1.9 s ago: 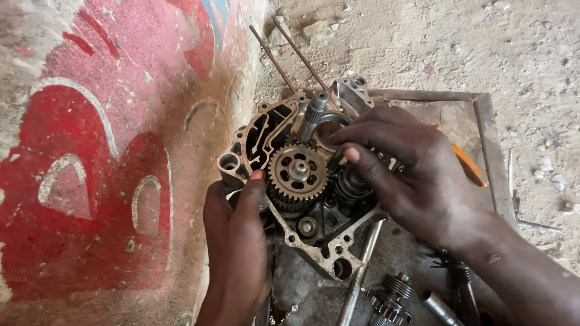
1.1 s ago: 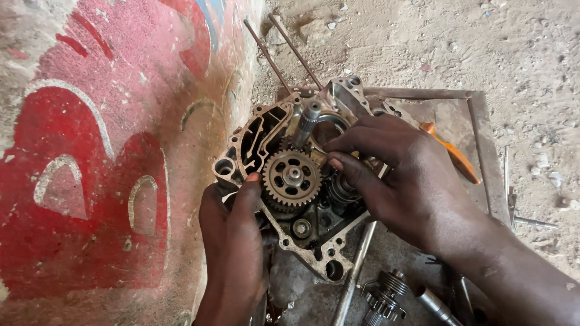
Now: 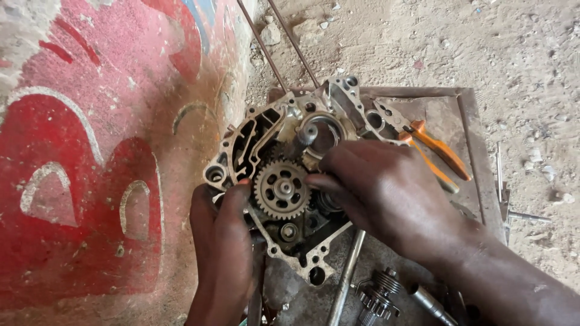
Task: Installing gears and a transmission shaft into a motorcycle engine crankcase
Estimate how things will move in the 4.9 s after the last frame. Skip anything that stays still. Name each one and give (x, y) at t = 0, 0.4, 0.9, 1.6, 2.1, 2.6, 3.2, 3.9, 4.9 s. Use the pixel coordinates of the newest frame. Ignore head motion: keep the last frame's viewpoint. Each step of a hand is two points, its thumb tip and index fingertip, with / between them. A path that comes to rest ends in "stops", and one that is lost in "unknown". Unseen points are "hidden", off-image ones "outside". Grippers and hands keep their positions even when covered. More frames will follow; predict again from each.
right hand: (315, 177)/(339, 185) (309, 179)/(331, 190) (309, 199)/(310, 193) (311, 191)/(310, 190) (315, 186)/(319, 191) (307, 189)/(316, 196) (304, 191)/(323, 192) (318, 188)/(322, 196) (322, 212)/(351, 210)

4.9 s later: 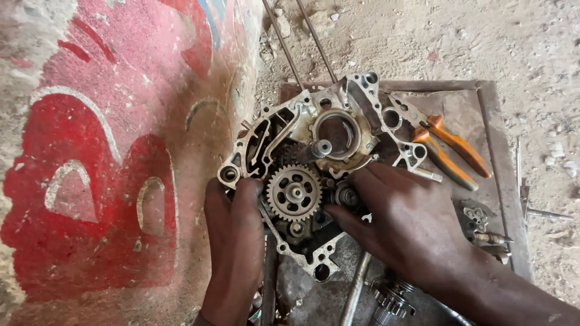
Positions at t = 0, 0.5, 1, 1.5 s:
metal engine crankcase half with gears: (306, 177) (311, 175) (321, 175) (320, 179)
splined steel transmission shaft: (314, 151) (328, 159) (345, 164) (345, 170)
left hand: (250, 186)/(255, 176) (261, 192)/(257, 179) (273, 193)/(260, 170) (272, 199)/(259, 174)
right hand: (335, 209)/(365, 207) (346, 183)/(336, 142) (348, 167)/(370, 164) (357, 193)/(348, 167)

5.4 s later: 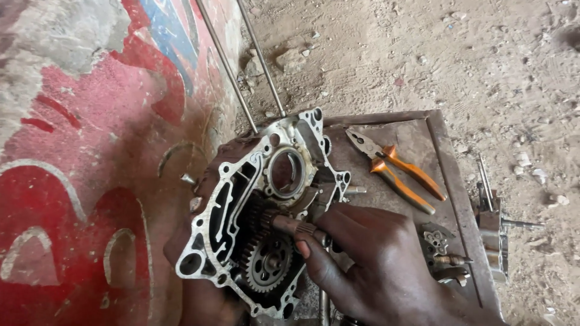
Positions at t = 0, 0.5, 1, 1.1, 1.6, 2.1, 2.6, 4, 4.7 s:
metal engine crankcase half with gears: hidden hidden (269, 219) (271, 220) (258, 220) (253, 222) (256, 222) (274, 214) (287, 210)
splined steel transmission shaft: (292, 226) (299, 226) (286, 221) (286, 221) (286, 221) (286, 221) (286, 221) (299, 227) (312, 235)
L-shaped steel socket wrench: (324, 306) (324, 306) (324, 306) (324, 306) (324, 306) (321, 272) (325, 255) (316, 280) (316, 280)
right hand: (309, 246)/(308, 240) (316, 247)/(309, 234) (358, 190)/(351, 171) (356, 192)/(351, 171) (364, 195)/(354, 177) (358, 197)/(351, 186) (374, 201)/(377, 197) (310, 238)/(327, 237) (330, 241)/(370, 262)

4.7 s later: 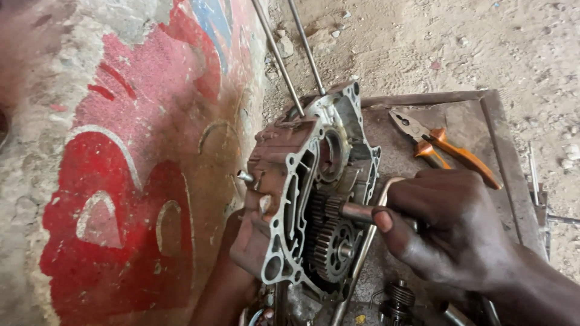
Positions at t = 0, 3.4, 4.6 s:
metal engine crankcase half with gears: (310, 195) (297, 196) (292, 199)
splined steel transmission shaft: (361, 213) (349, 207) (349, 209)
left hand: (244, 229)/(256, 223) (237, 255)/(260, 252) (220, 193)/(250, 172)
right hand: (380, 220)/(419, 242) (368, 219)/(393, 235) (369, 235)/(360, 203)

